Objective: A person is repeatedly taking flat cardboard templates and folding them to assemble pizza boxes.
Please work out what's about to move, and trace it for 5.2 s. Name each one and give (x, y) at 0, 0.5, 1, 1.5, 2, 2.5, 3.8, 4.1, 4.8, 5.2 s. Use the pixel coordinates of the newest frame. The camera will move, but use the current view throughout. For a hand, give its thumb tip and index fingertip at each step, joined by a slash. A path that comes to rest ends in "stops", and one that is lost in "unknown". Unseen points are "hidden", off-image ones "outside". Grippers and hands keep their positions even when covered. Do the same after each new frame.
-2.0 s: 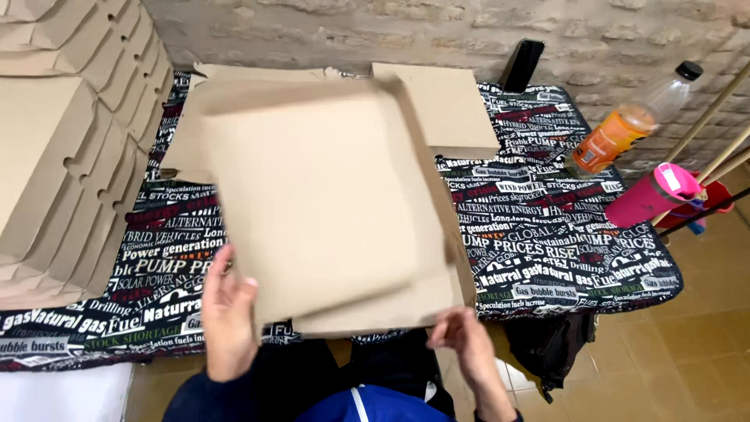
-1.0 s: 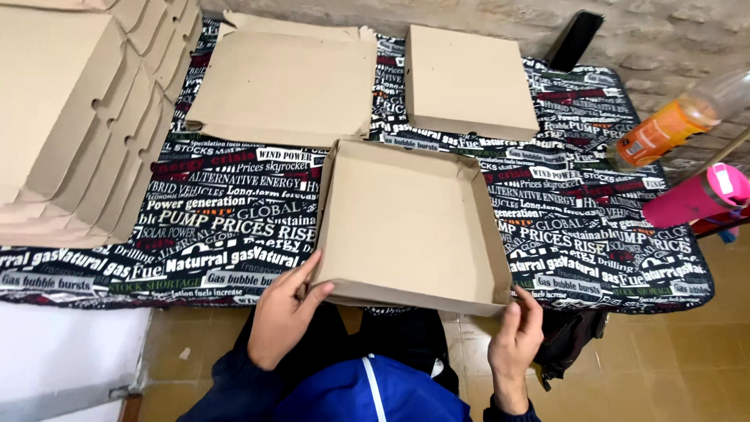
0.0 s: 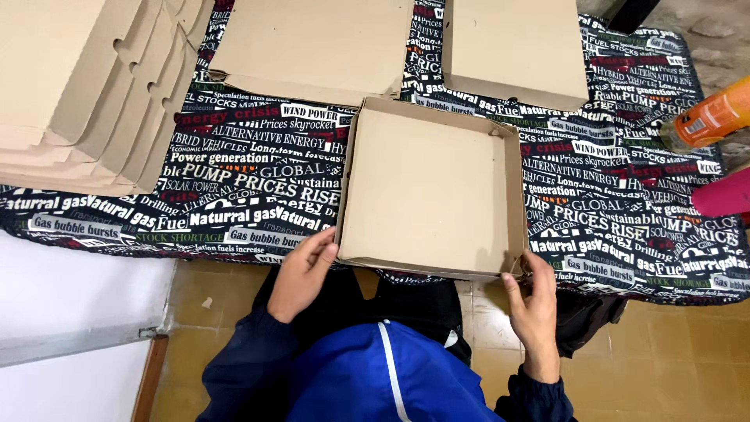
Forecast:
brown cardboard pizza box: (431, 190) (461, 203) (486, 218) (479, 238) (454, 239) (436, 214) (448, 196) (452, 198) (457, 200) (461, 208)
left hand: (333, 246)/(336, 228) (385, 277)/(383, 273) (416, 289)/(418, 279) (364, 230)/(356, 209) (323, 220)/(338, 209) (333, 225)/(336, 214) (337, 185)/(341, 181) (354, 191)/(345, 184) (352, 198)/(349, 185) (329, 185)/(351, 181)
right hand: (505, 277)/(523, 252) (538, 268)/(580, 275) (514, 279)/(535, 276) (536, 290)/(543, 282) (533, 272)/(560, 257) (575, 277)/(528, 235) (505, 279)/(510, 266) (508, 279)/(514, 265) (512, 280)/(522, 262) (526, 284)/(537, 261)

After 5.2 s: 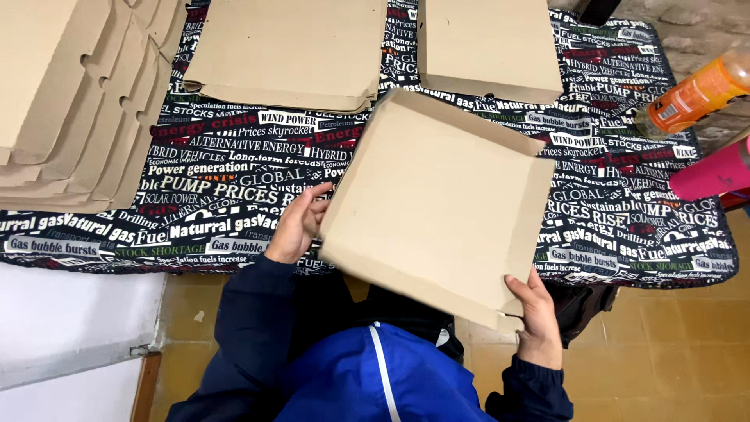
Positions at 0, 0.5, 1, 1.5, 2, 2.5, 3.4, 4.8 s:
brown cardboard pizza box: (439, 205) (431, 203) (459, 229) (462, 231) (467, 236) (446, 264) (419, 211) (411, 207)
left hand: (306, 190)/(329, 185) (339, 214)/(344, 196) (336, 210)/(346, 197) (345, 213)/(351, 209) (347, 220)/(354, 221) (349, 214)/(365, 221) (321, 202)/(331, 194) (364, 309)/(369, 304)
right hand: (508, 277)/(518, 254) (544, 274)/(520, 240) (551, 259)/(552, 237) (553, 266)/(548, 256) (553, 272)/(566, 256) (544, 275)/(553, 251) (525, 262)/(518, 238) (422, 294)/(415, 294)

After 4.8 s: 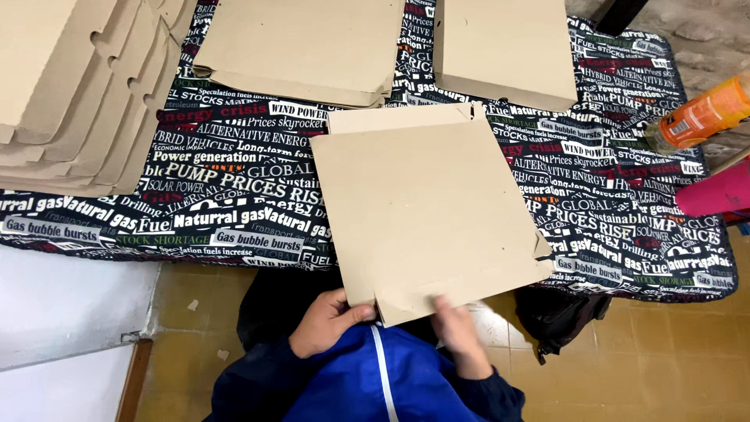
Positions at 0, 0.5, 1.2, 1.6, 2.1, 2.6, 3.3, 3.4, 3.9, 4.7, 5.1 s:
brown cardboard pizza box: (424, 211) (427, 209) (434, 194) (348, 33) (313, 27) (309, 17) (308, 25) stops
brown cardboard pizza box: (505, 45) (505, 45) (505, 45) (505, 45) (505, 45) (505, 45) (505, 45) (505, 45) (505, 45) (491, 74) (486, 128)
left hand: (371, 311)/(375, 307) (324, 240)/(355, 244) (354, 230)/(362, 209) (288, 91)/(300, 76) (326, 95)/(332, 92) (329, 83)/(334, 86) (367, 115)/(365, 103) (369, 118)/(366, 106) (380, 148)/(369, 126) (375, 147)/(370, 130) (403, 170)/(392, 155)
right hand: (426, 298)/(419, 297) (558, 257)/(533, 245) (624, 287)/(586, 226) (504, 237)/(498, 225) (486, 230)/(486, 223) (487, 230)/(485, 224) (486, 229)/(485, 223) (485, 228)/(485, 221) (500, 126)/(514, 100) (484, 132)/(489, 115) (491, 192)/(498, 175)

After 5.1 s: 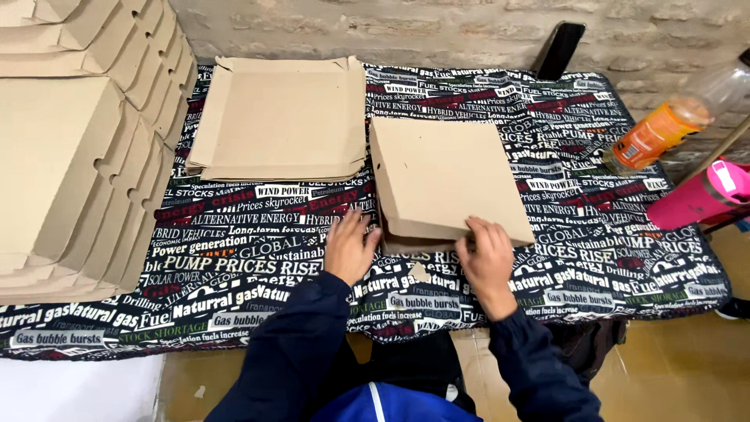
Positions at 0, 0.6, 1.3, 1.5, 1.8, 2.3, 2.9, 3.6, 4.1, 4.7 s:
brown cardboard pizza box: (449, 179) (516, 204) (455, 218) (456, 221) (433, 213) (419, 228) (438, 234) (428, 214) (435, 212) (428, 219)
left hand: (379, 229)/(368, 216) (371, 253)/(373, 221) (311, 240)/(298, 220) (318, 249)/(292, 215) (253, 250)/(213, 218) (325, 260)/(304, 230) (336, 254)/(335, 224) (325, 240)/(320, 229) (358, 243)/(332, 225) (371, 254)/(350, 237)
right hand: (463, 236)/(465, 221) (593, 260)/(606, 253) (545, 289)/(551, 290) (543, 290)/(545, 289) (506, 297)/(502, 294) (505, 322)/(513, 292) (523, 339)/(529, 315) (486, 302)/(499, 284) (485, 314)/(482, 298) (464, 313)/(470, 288)

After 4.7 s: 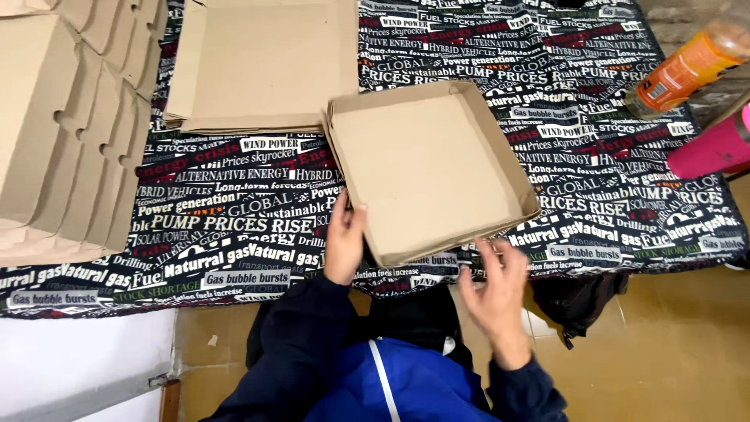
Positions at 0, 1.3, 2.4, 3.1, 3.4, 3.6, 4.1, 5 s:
left hand: (367, 207)/(345, 188) (378, 232)/(365, 198) (385, 249)/(357, 213) (355, 240)/(341, 215) (336, 230)/(330, 215) (348, 229)/(333, 215) (352, 241)/(336, 214) (357, 230)/(337, 208)
right hand: (465, 266)/(472, 241) (501, 240)/(510, 238) (428, 256)/(442, 243) (458, 259)/(473, 244) (466, 267)/(478, 268) (459, 271)/(472, 272) stops

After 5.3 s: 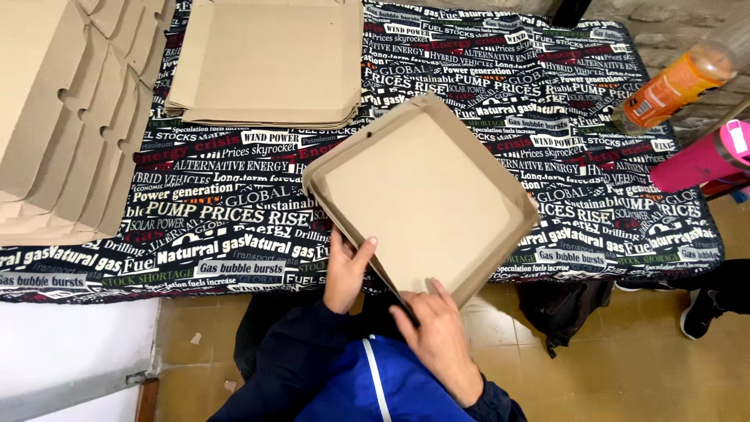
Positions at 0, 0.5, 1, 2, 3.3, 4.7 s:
brown cardboard pizza box: (422, 199) (428, 201) (468, 191) (464, 196) (464, 206) (464, 211)
left hand: (373, 240)/(350, 213) (351, 218)/(343, 199) (398, 253)/(379, 217) (370, 245)/(375, 219) (373, 238)/(375, 233) (381, 243)/(387, 236)
right hand: (399, 305)/(403, 297) (450, 290)/(466, 272) (440, 269)/(452, 267) (450, 279)/(460, 261) (566, 278)/(568, 270) (563, 286)/(567, 261)

